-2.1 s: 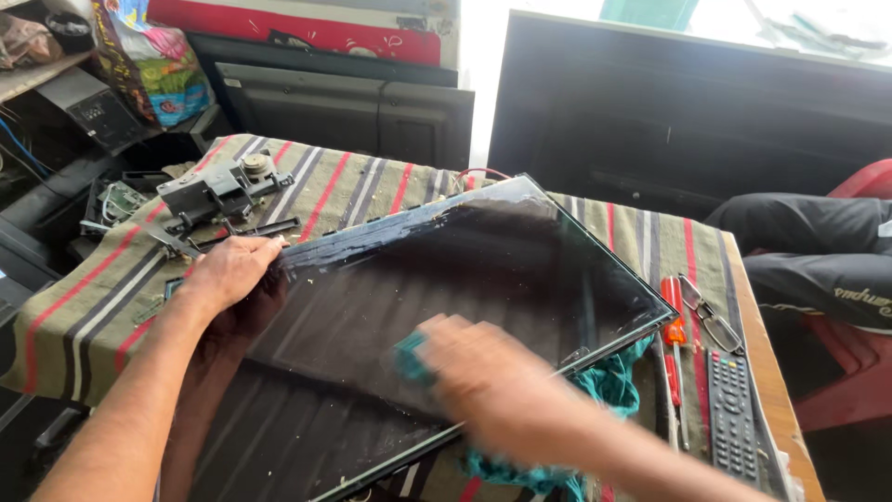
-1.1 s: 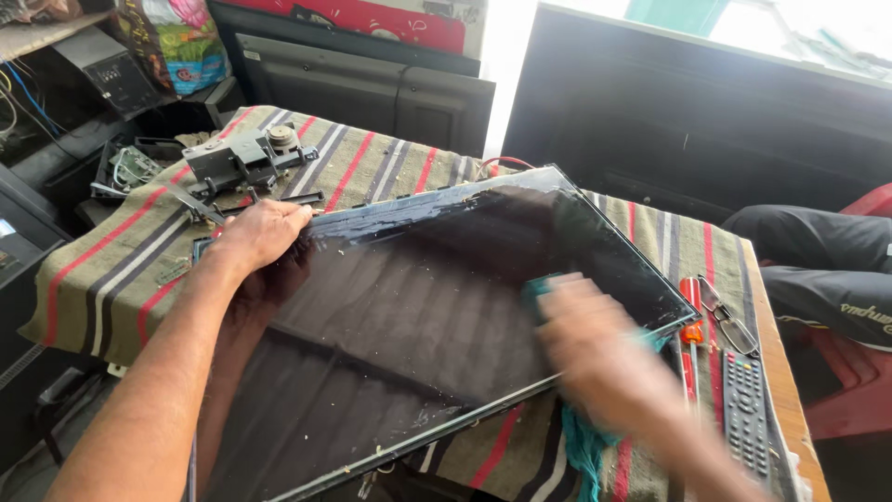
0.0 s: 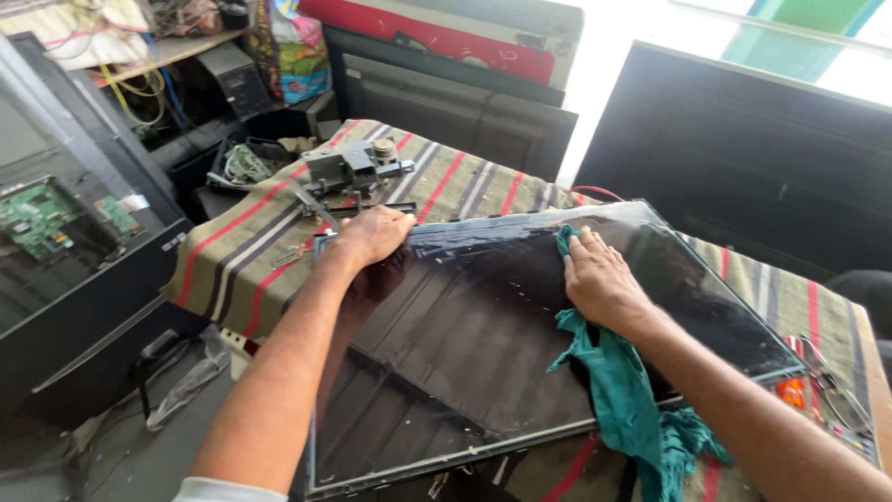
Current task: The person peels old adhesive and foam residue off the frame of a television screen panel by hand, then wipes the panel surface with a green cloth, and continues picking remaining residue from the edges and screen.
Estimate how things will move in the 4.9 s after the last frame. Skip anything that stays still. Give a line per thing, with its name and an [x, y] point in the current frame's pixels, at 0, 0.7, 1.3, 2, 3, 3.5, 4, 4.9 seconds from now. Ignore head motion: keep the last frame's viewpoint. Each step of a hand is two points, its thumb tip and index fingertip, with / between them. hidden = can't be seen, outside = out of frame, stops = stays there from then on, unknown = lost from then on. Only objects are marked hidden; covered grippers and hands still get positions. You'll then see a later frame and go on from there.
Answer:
television screen panel: [523, 332] [539, 326] [531, 311] [530, 314] [532, 326] [506, 329] [504, 330] [529, 331]
green cloth: [620, 383] [613, 386] [520, 423] [498, 489] [554, 481] [623, 492] [632, 418] [685, 397]
left hand: [409, 218]/[407, 230] [414, 217]/[413, 222] [331, 251]/[331, 228] [322, 255]/[319, 223] [315, 250]/[313, 229] [307, 251]/[306, 230] [403, 254]/[384, 220] [427, 254]/[410, 218]
right hand: [562, 259]/[567, 235] [578, 258]/[586, 233] [406, 305]/[396, 279] [373, 394]/[361, 349] [486, 370]/[480, 333] [531, 352]/[533, 316] [630, 274]/[633, 256] [810, 306]/[798, 283]

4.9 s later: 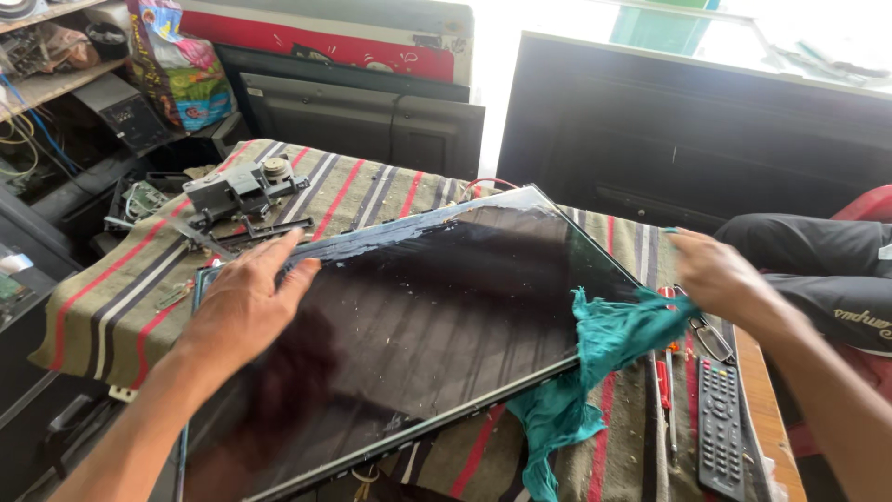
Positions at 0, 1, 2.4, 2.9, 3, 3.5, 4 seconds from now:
television screen panel: [404, 328] [404, 328] [404, 328] [427, 313] [428, 312] [432, 319] [431, 324]
green cloth: [599, 356] [625, 356] [602, 335] [514, 387] [571, 342] [539, 355] [523, 367]
left hand: [312, 267]/[294, 233] [578, 327]/[559, 346] [386, 303]/[372, 266] [347, 279]/[338, 252] [340, 283]/[332, 255] [339, 281]/[329, 254] [328, 276]/[314, 251]
right hand: [685, 253]/[674, 235] [637, 367]/[628, 353] [615, 281]/[593, 276] [405, 357]/[391, 322] [455, 288]/[450, 256] [425, 289]/[424, 260] [393, 294]/[392, 264]

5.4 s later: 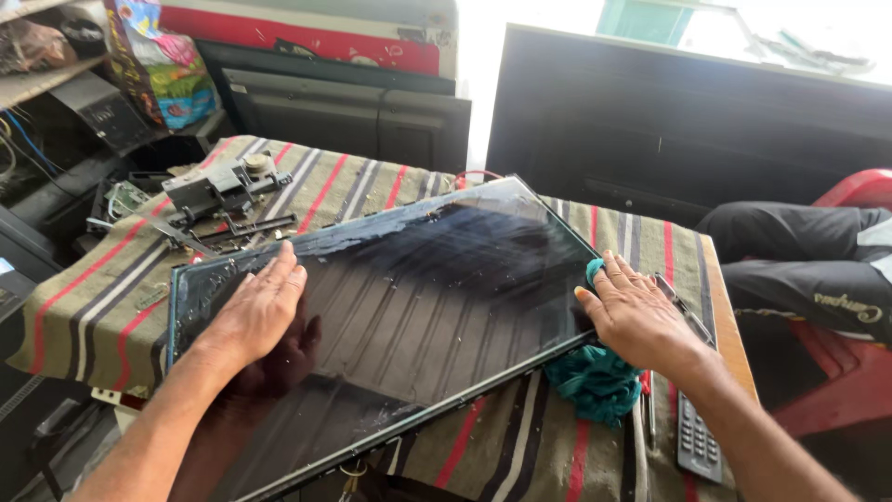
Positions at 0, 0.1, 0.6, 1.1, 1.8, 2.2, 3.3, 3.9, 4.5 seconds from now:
television screen panel: [383, 318] [384, 324] [400, 326] [395, 326] [392, 318] stops
green cloth: [592, 370] [593, 375] [513, 321] [526, 310] [657, 351] stops
small razor blade: [151, 297] [151, 297] [151, 297] [151, 297] [151, 297] [179, 282] [452, 294] [614, 382] [619, 376]
left hand: [297, 272]/[283, 245] [297, 274]/[283, 248] [299, 281]/[283, 256] [310, 285]/[299, 255] [134, 215]/[137, 249] [173, 275]/[160, 271] [441, 287]/[442, 291] [616, 386]/[613, 390] [619, 376]/[616, 383]
right hand: [573, 300]/[574, 277] [536, 313]/[534, 288] [423, 245]/[438, 241] [413, 328]/[412, 293] [600, 259]/[603, 260] [561, 273]/[560, 265] [585, 295]/[576, 285] [645, 372]/[643, 373] [636, 376]/[638, 374]

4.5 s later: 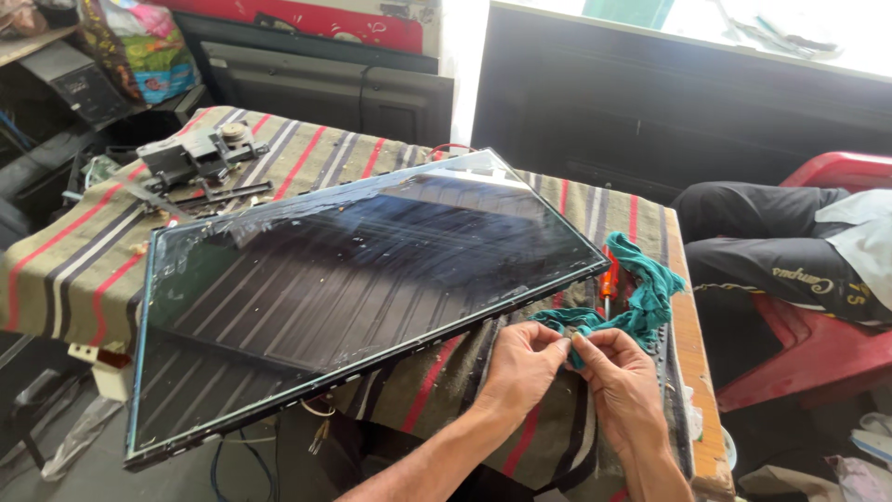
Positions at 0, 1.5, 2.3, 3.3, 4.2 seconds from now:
television screen panel: [355, 283] [377, 262] [328, 215] stops
small razor blade: [571, 342] hidden hidden [506, 250] [475, 258]
left hand: [568, 340]/[566, 346] [410, 322]/[404, 311] [347, 282]/[354, 277] [371, 288]/[363, 277] [378, 285]/[371, 275]
right hand: [584, 339]/[587, 338] [580, 205]/[577, 213] [542, 191]/[548, 195] [499, 254]/[512, 255] [472, 259]/[482, 261]

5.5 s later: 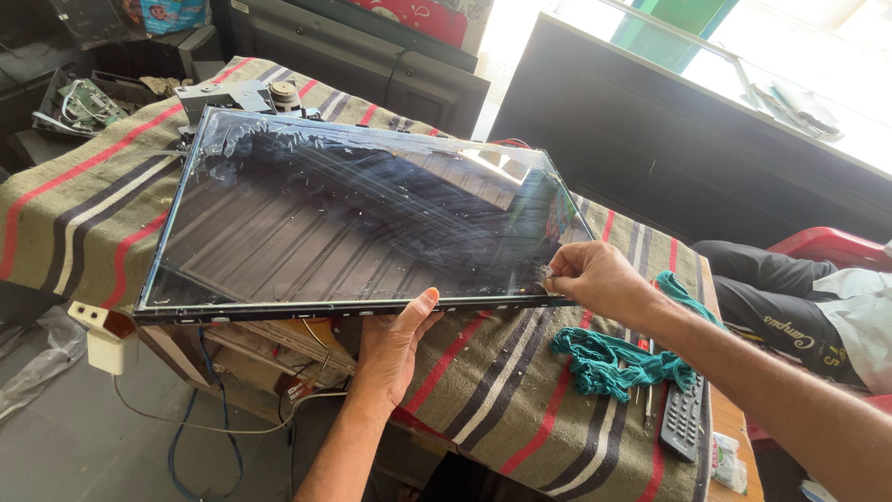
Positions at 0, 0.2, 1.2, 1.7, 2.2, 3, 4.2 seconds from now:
small razor blade: [544, 276] [542, 275] [534, 275] [528, 278] [522, 283] [531, 282] [514, 278]
left hand: [429, 297]/[407, 273] [430, 297]/[407, 271] [395, 316]/[372, 237] [391, 327]/[374, 241] stops
right hand: [547, 284]/[556, 287] [544, 283]/[551, 284] [535, 282]/[540, 286] [533, 281]/[535, 286] [536, 283]/[537, 284] [531, 283]/[533, 286] [519, 282]/[523, 285]

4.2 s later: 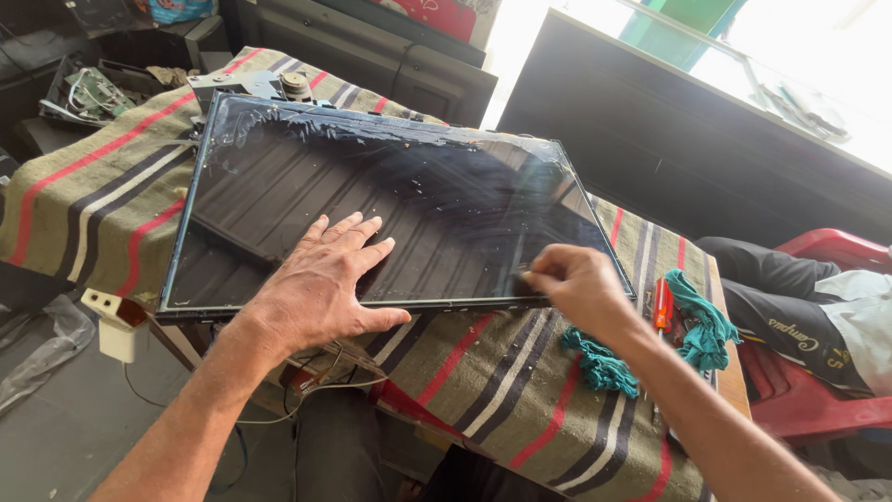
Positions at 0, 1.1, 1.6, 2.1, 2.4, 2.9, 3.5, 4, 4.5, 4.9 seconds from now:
television screen panel: [393, 209] [397, 209] [397, 209] [397, 210] [399, 210] [401, 209] [405, 212] [403, 211] [407, 209] [412, 211]
small razor blade: [523, 275] [514, 282] [493, 283] [489, 277] [504, 274] [499, 277] [445, 296] [452, 288] [428, 293] [426, 287]
left hand: [403, 321]/[388, 238] [405, 319]/[383, 240] [404, 317]/[380, 241] [404, 314]/[380, 239] [405, 312]/[379, 237] [381, 248]/[370, 217] [358, 238]/[356, 208] [358, 237]/[357, 202] [338, 220]/[345, 196] [281, 221]/[246, 180]
right hand: [527, 279]/[531, 282] [515, 286]/[520, 286] [500, 284]/[503, 283] [490, 280]/[494, 281] [504, 279]/[507, 279] [503, 281]/[502, 280] [457, 296]/[462, 295] [453, 294]/[457, 294] [435, 295]/[441, 292] [435, 291]/[441, 291]

